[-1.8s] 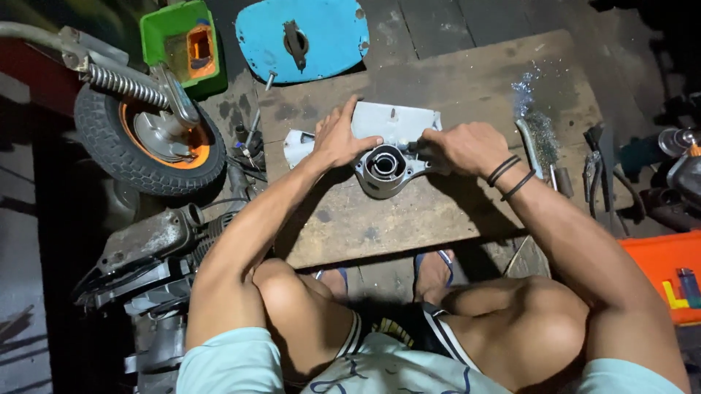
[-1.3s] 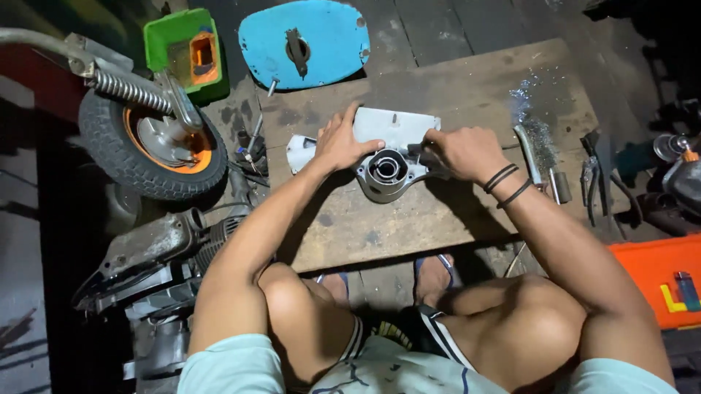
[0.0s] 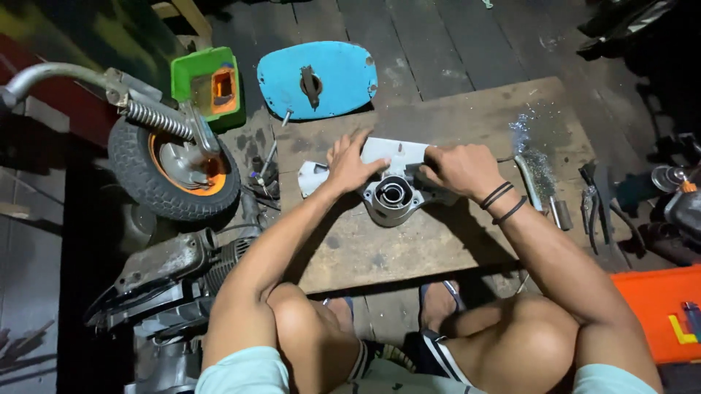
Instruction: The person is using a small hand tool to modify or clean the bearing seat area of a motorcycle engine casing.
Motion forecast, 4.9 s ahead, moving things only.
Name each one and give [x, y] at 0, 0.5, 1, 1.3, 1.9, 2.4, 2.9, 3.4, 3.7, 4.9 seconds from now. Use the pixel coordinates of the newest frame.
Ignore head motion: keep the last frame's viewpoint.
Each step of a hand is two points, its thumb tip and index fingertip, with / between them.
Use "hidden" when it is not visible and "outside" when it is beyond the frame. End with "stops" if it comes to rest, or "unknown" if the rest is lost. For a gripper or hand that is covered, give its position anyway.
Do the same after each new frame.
dark metal hand file: [451, 165] [431, 155] [428, 146] [426, 147] [430, 145] [427, 155] [428, 159] stops
left hand: [392, 164]/[369, 130] [396, 156]/[400, 146] [389, 141]/[383, 136] [390, 145]/[386, 137] [384, 136]/[379, 144] [387, 153]/[389, 144] [389, 157]/[389, 149] [390, 161]/[389, 150] [390, 167]/[392, 148] [389, 167]/[391, 156]
right hand: [431, 167]/[430, 157] [417, 156]/[424, 146] [411, 146]/[421, 144] [409, 149]/[421, 146] [415, 143]/[428, 140] [409, 156]/[418, 150] [410, 159]/[416, 153] [410, 160]/[416, 153] [413, 158]/[418, 152] [409, 165]/[415, 158]

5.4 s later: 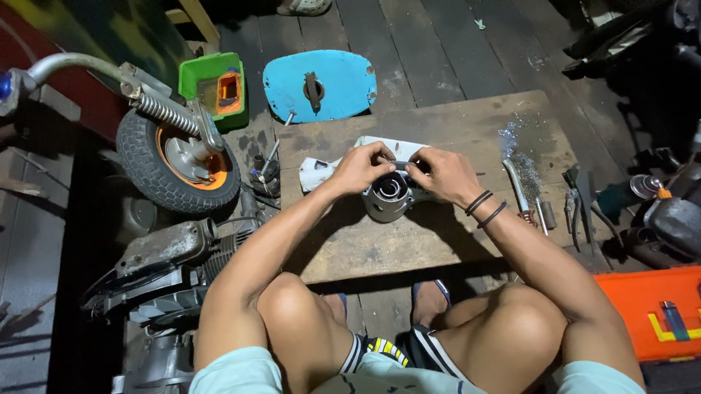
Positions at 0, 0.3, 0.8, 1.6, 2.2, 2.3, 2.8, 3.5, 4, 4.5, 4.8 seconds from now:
dark metal hand file: [429, 169] [429, 168] [429, 169] [430, 169] [431, 169] [431, 169] [428, 165] [437, 138] [448, 148] stops
left hand: [391, 171]/[393, 160] [391, 172]/[393, 160] [393, 173]/[395, 161] [393, 173]/[394, 163] [392, 170]/[394, 163] [392, 170]/[395, 163] [392, 164]/[395, 159] [393, 149]/[393, 143] [399, 161]/[400, 153] [396, 158]/[397, 153] [395, 155]/[396, 151]
right hand: [412, 169]/[416, 162] [412, 169]/[416, 162] [412, 169]/[416, 162] [413, 168]/[417, 163] [411, 169]/[415, 163] [412, 169]/[415, 163] [411, 168]/[415, 160] [415, 147]/[417, 147] [413, 154]/[413, 148] stops

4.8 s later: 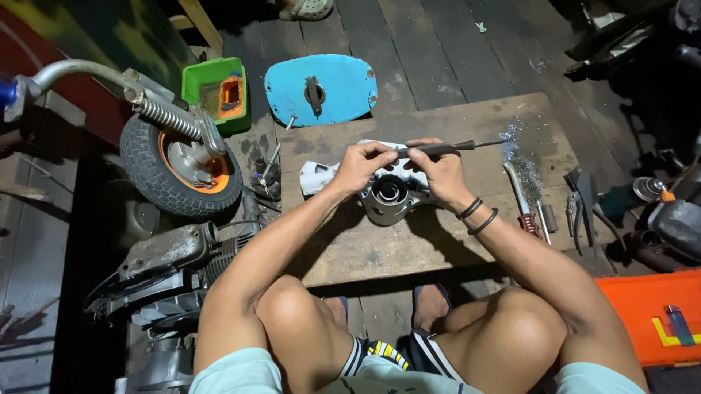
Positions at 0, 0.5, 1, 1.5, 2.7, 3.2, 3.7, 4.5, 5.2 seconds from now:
left hand: [394, 156]/[395, 152] [398, 162]/[399, 158] [392, 153]/[392, 149] [393, 159]/[393, 154] [394, 169]/[393, 164] [393, 171]/[393, 167] [392, 167]/[393, 165] [391, 159]/[394, 161] [385, 157]/[386, 157]

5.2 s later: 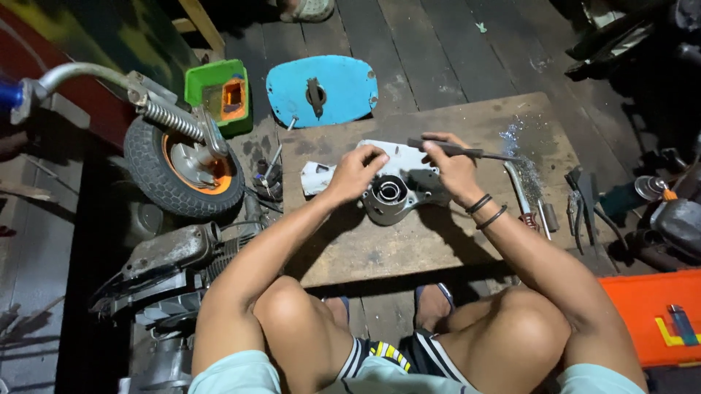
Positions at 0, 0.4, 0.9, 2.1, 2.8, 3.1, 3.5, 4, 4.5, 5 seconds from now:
white metal casing with bearing seat: [384, 175] [382, 172] [374, 162] [375, 171] stops
dark metal hand file: [460, 151] [471, 144] [439, 146] [451, 182] [447, 176] [443, 181] [439, 176] [440, 176] [437, 181] [435, 184]
left hand: [385, 159]/[386, 159] [399, 209]/[402, 175] [394, 199]/[396, 163] [383, 211]/[382, 165] [383, 211]/[381, 169] stops
right hand: [420, 147]/[420, 138] [435, 134]/[436, 131] [405, 143]/[406, 131] [418, 174]/[422, 173] [416, 175]/[419, 174] [411, 176]/[416, 174] [406, 175]/[414, 174] [406, 172]/[419, 179] stops

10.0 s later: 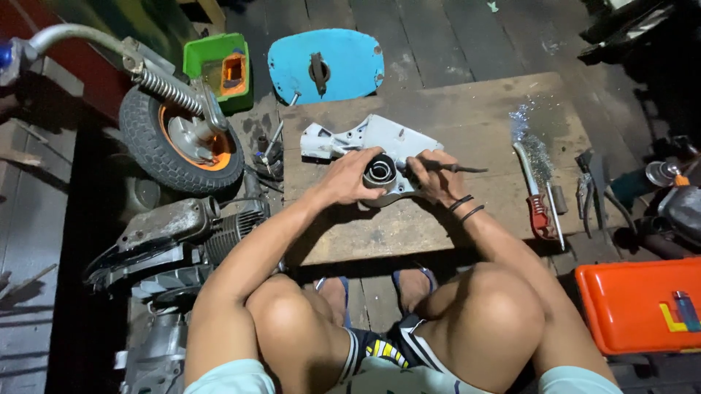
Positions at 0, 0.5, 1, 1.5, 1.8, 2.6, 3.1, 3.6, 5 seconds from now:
dark metal hand file: [446, 166] [434, 168] [438, 174] [432, 172] [430, 173] [435, 173] [441, 169] [440, 169] [432, 172]

